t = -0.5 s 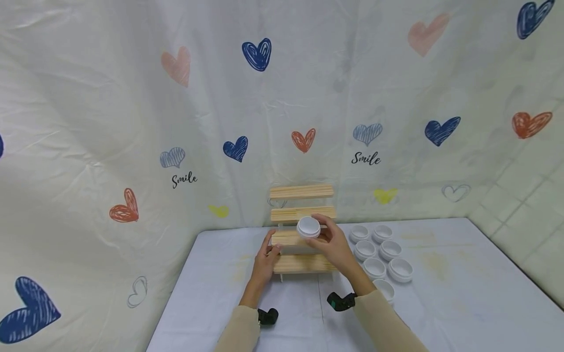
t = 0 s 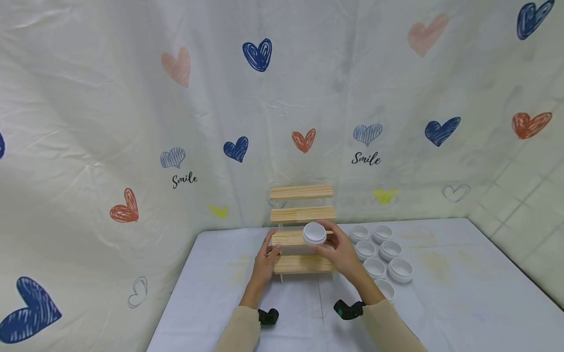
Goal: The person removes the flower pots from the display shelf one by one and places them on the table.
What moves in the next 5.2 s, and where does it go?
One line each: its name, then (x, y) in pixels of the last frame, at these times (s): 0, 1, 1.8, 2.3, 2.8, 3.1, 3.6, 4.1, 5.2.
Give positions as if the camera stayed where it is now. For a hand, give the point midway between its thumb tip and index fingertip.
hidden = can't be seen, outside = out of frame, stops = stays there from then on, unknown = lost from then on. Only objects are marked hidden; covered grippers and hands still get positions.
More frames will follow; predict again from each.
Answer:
small white round flower pot: (315, 234) (326, 239) (342, 244) (354, 247) (373, 255) (384, 261) (400, 270) (409, 279) (415, 293)
right hand: (322, 235) (333, 241) (349, 244) (361, 249) (382, 255) (392, 262) (409, 272) (418, 280) (424, 294)

